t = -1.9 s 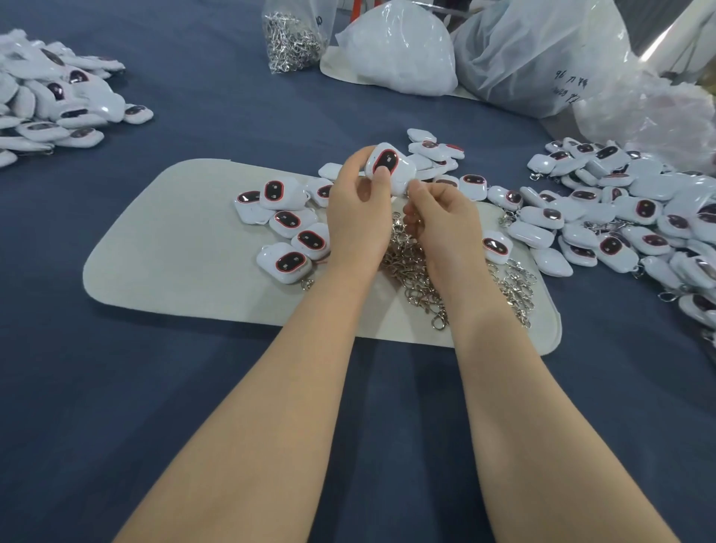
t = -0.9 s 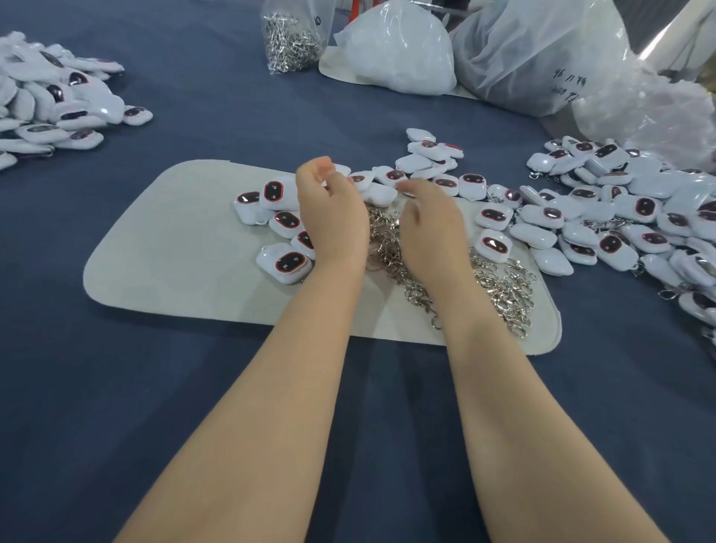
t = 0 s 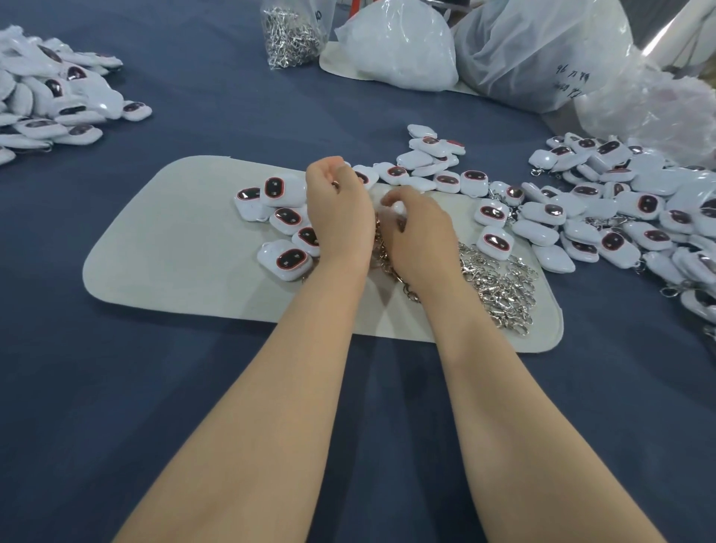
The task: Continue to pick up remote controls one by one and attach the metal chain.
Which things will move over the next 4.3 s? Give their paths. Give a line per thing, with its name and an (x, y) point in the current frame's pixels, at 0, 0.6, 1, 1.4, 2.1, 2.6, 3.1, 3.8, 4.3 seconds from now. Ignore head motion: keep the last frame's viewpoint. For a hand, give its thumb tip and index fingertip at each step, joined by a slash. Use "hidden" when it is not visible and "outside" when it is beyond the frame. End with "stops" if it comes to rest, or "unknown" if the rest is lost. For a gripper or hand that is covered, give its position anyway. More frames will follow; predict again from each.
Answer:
white remote with red-black button panel: (394, 207) (371, 169) (365, 172) (374, 178) (373, 171) (366, 168) (367, 168) stops
small metal chain with clasp: hidden hidden hidden (427, 191) (419, 187) (407, 185) stops
left hand: (339, 169)/(346, 160) (368, 160)/(369, 164) (365, 160)/(367, 160) (371, 168)/(382, 143) (405, 183)/(411, 185) (395, 180)/(398, 185) stops
right hand: (386, 206)/(382, 196) (397, 188)/(397, 196) (399, 225)/(397, 224) (433, 182)/(438, 167) (437, 179)/(436, 173) (418, 184)/(408, 173) (415, 189)/(411, 177) (414, 190)/(404, 179) (413, 190)/(413, 181)

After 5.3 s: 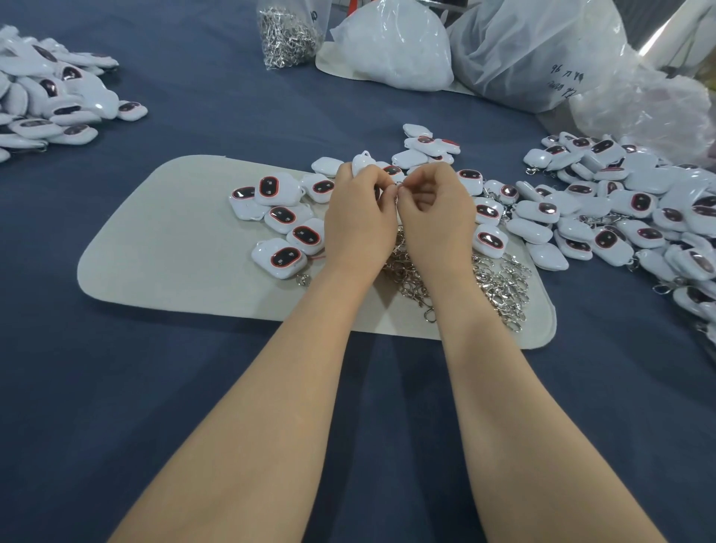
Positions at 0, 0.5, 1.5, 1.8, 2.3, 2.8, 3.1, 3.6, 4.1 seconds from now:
white remote with red-black button panel: (364, 167) (364, 168) (394, 195) (392, 195) (389, 196) (386, 194) (388, 192) (395, 189) (382, 182)
small metal chain with clasp: (397, 188) (397, 192) (421, 201) (417, 202) (411, 205) (407, 205) (406, 204) (412, 201) (408, 187)
left hand: (386, 181)/(390, 185) (386, 182)/(387, 186) (400, 192)/(403, 175) (399, 192)/(393, 178) (394, 192)/(391, 176) (389, 189)/(387, 174) (392, 187)/(391, 172) (388, 182)/(390, 184) (373, 175)/(374, 169)
right hand: (405, 191)/(405, 181) (402, 196)/(398, 191) (431, 194)/(430, 187) (426, 194)/(424, 187) (422, 195)/(416, 188) (418, 198)/(410, 196) (418, 199)/(410, 197) (422, 184)/(422, 169) (417, 183)/(407, 178)

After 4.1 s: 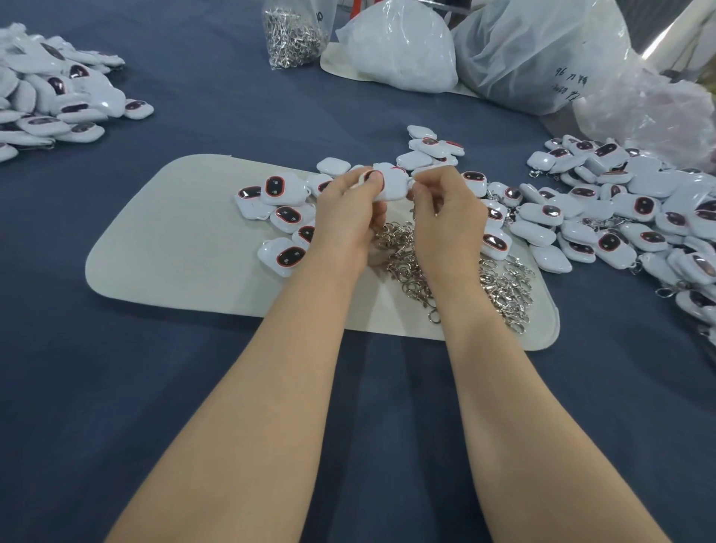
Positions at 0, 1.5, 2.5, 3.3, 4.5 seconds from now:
white remote with red-black button panel: (386, 184) (383, 177) (389, 186) (385, 175) (450, 193)
white remote with red-black button panel: (496, 243) (496, 243) (496, 243) (496, 243) (518, 234)
small metal chain with clasp: (412, 188) (409, 193) (413, 196) (403, 208) hidden
left hand: (378, 176)/(379, 170) (376, 167)/(379, 152) (380, 176)/(377, 168) (381, 166)/(389, 145) (383, 173)/(393, 167)
right hand: (421, 185)/(411, 179) (416, 188)/(408, 178) (425, 181)/(424, 177) (417, 191)/(410, 189) (473, 177)/(457, 175)

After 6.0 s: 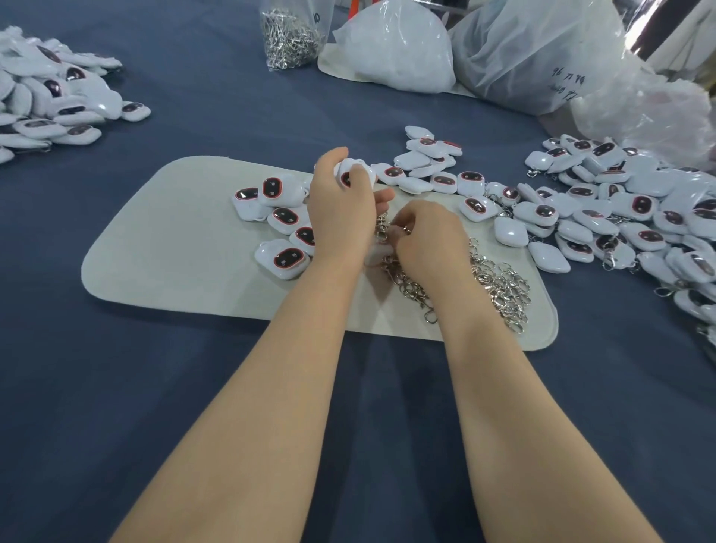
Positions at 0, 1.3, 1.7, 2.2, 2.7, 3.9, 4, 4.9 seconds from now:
white remote with red-black button panel: (355, 174) (376, 171) (370, 169) (371, 167) (371, 166) (371, 166) (372, 166) (394, 192)
small metal chain with clasp: hidden (413, 194) (409, 186) (404, 180) (403, 181) (400, 186) (403, 186) (426, 192)
left hand: (350, 174)/(349, 149) (404, 190)/(407, 193) (398, 186)/(401, 193) (396, 184)/(400, 189) (397, 183)/(401, 185) (386, 182)/(392, 188) (386, 182)/(394, 188) (404, 191)/(389, 174)
right hand: (394, 225)/(389, 223) (419, 183)/(421, 171) (418, 178)/(418, 164) (409, 188)/(408, 174) (410, 189)/(406, 176) (401, 190)/(407, 183) (405, 191)/(411, 182) (432, 195)/(436, 190)

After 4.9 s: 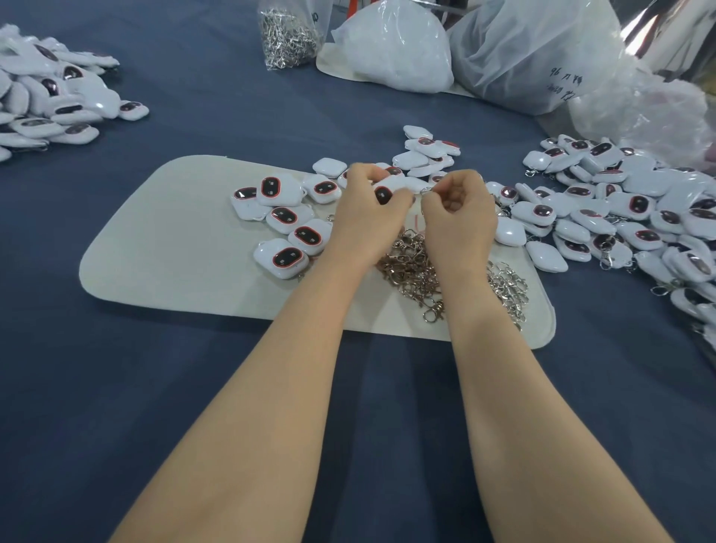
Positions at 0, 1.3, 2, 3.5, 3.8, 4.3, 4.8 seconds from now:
white remote with red-black button panel: (393, 191) (386, 187) (385, 189) (385, 190) (387, 187) (388, 175) (376, 176)
small metal chain with clasp: (425, 191) (409, 192) (404, 180) (400, 196) (405, 191) (405, 199) (396, 199)
left hand: (403, 191)/(388, 174) (394, 184)/(392, 171) (383, 189)/(382, 189) (376, 186)/(376, 184) (382, 183)/(383, 177) (391, 168)/(401, 144) (374, 169)/(375, 162)
right hand: (431, 195)/(434, 190) (413, 195)/(410, 187) (412, 181)/(405, 176) (411, 183)/(404, 175) (417, 176)/(410, 176) (419, 186)/(413, 199) (405, 182)/(403, 178)

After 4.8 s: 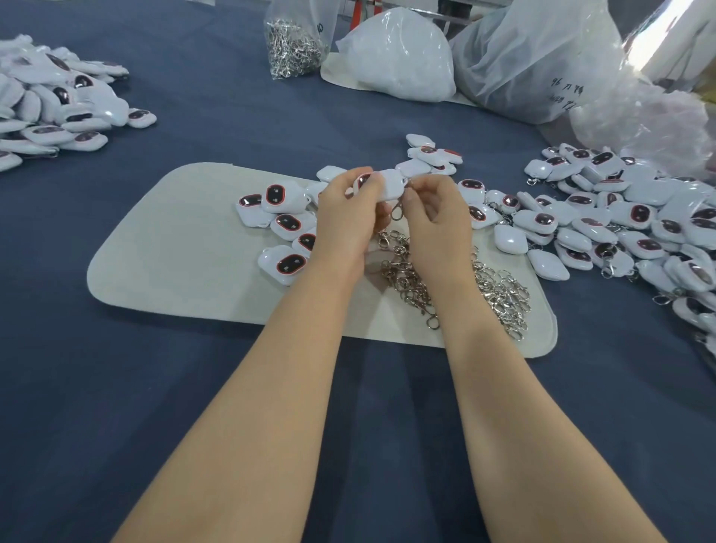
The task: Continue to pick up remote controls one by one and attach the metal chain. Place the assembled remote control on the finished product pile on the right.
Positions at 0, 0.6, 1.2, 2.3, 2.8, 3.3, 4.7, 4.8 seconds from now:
white remote with red-black button panel: (378, 185) (384, 194) (386, 175) (528, 234) (528, 234) (528, 234) hidden hidden
white remote with red-black button panel: hidden hidden hidden hidden (378, 219) (386, 227) (374, 183) (376, 179)
left hand: (376, 177)/(377, 171) (382, 189)/(378, 184) (390, 172)/(387, 154) (345, 214)/(330, 195) (325, 203)/(305, 190) (345, 191)/(351, 181) (405, 197)/(369, 163) (392, 190)/(375, 164)
right hand: (407, 191)/(405, 187) (419, 184)/(414, 186) (413, 191)/(406, 193) (368, 225)/(363, 201) (382, 216)/(375, 199) (408, 206)/(401, 194) (458, 208)/(479, 205) (458, 215)/(472, 204)

